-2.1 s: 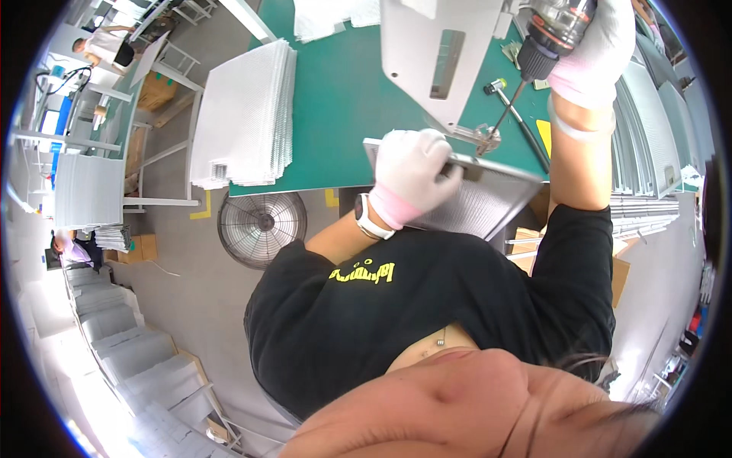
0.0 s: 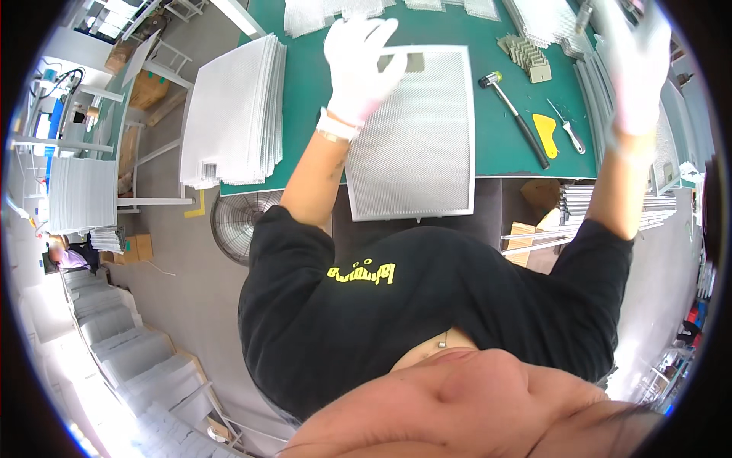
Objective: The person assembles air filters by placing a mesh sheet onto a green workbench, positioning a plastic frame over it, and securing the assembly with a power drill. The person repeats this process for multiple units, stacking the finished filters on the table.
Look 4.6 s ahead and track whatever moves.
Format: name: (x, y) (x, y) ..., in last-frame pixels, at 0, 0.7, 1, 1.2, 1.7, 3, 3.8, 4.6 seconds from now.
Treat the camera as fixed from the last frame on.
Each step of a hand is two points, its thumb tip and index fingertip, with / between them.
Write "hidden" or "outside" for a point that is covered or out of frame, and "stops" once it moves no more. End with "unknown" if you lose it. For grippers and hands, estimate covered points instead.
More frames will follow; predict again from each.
framed metal mesh filter: (412, 135) (409, 144) (408, 142) (409, 144) (398, 141) (649, 129) (647, 105) (647, 105)
black-handled mallet: (514, 117) (483, 84) (459, 67) (386, 75) (436, 58) (514, 83) stops
notched mesh sheet: (229, 110) (229, 110) (229, 110) (229, 110) (229, 110) (229, 110) (284, 76) (427, 94)
bunch of notched mesh sheets: hidden hidden hidden hidden hidden hidden (243, 70) (280, 92)
left hand: (400, 50)/(394, 27) (348, 217)/(349, 206) (353, 216)/(368, 210) (359, 215)/(372, 212) (357, 210)/(366, 202) (210, 134)/(188, 130) (271, 129)/(243, 118) (305, 146)/(278, 109)

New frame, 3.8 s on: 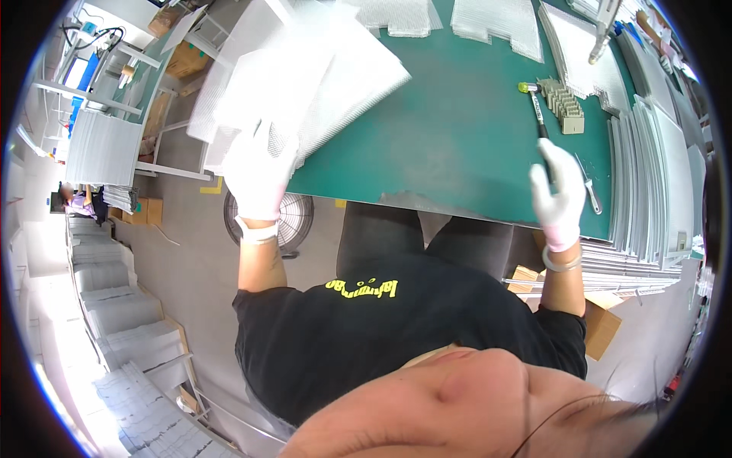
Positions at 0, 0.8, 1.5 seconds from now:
notched mesh sheet: (315, 86) (454, 126) (452, 145)
bunch of notched mesh sheets: (274, 74) (307, 104) (264, 71)
left hand: (294, 138)/(268, 122) (325, 161)/(304, 122) (155, 103)/(154, 88)
right hand: (537, 167)/(543, 143) (483, 167)/(485, 149) (501, 167)/(521, 138)

